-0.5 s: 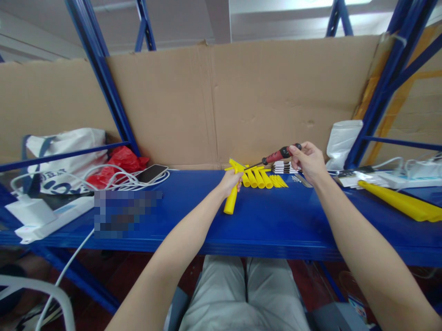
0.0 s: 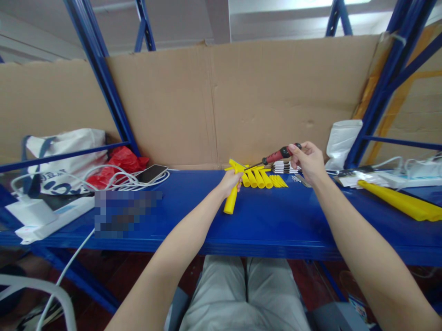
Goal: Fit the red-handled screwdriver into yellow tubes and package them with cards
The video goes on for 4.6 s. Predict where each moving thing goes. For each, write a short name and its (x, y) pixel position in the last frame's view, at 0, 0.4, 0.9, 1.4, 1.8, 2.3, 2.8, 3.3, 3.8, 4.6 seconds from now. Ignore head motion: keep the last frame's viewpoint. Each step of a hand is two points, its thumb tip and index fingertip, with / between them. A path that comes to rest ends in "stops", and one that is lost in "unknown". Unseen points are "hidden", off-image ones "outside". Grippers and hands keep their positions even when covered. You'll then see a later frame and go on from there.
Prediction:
red-handled screwdriver: (276, 156) (283, 161) (277, 168) (267, 175) (257, 187) (254, 190) stops
right hand: (290, 146)/(298, 150) (299, 139)/(306, 148) (286, 146)/(296, 154) (274, 160)/(284, 165) (268, 187)/(273, 181) (267, 191)/(270, 189) (299, 177)/(292, 175) (302, 183)/(294, 180) (300, 182)/(295, 181) (295, 176)/(294, 177)

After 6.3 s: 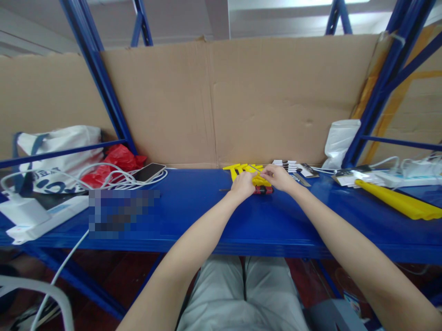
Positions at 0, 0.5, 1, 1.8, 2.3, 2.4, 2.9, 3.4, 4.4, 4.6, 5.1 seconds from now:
left hand: (250, 185)/(258, 172) (250, 184)/(257, 173) (250, 185)/(256, 174) (250, 186)/(260, 175) (250, 185)/(258, 174) (249, 185)/(258, 174) (249, 183)/(256, 173) (250, 179)/(255, 169) (251, 180)/(259, 161) (251, 175)/(249, 152) (254, 175)/(247, 158)
right hand: (261, 174)/(262, 177) (264, 178)/(261, 180) (262, 176)/(258, 180) (262, 175)/(261, 178) (264, 176)/(260, 178) (265, 177)/(259, 178) (267, 171)/(264, 172) (263, 170)/(266, 175) (269, 163)/(269, 166) (287, 164)/(283, 166) (300, 177)/(296, 179)

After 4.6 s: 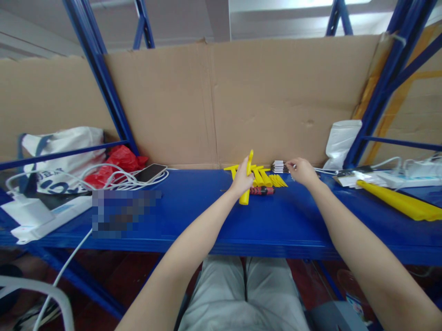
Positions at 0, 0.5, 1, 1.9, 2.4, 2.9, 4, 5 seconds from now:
red-handled screwdriver: (256, 191) (256, 191) (256, 191) (256, 191) (256, 191) (256, 191) (257, 190) (285, 161)
yellow T-shaped scraper with tube handle: (247, 180) (248, 183) (249, 184) (252, 186) (254, 189) (254, 188) (245, 184) (245, 183)
left hand: (252, 175)/(250, 153) (255, 176)/(248, 158) (256, 178)/(250, 161) (263, 182)/(259, 163) (266, 188)/(264, 165) (267, 185)/(266, 164) (253, 179)/(247, 164) (252, 178)/(247, 164)
right hand: (288, 165)/(284, 166) (301, 178)/(297, 179) (300, 179)/(298, 180) (285, 170)/(283, 172) (269, 169)/(269, 170) (266, 165)/(270, 160) (263, 193)/(269, 194) (303, 140)/(306, 151)

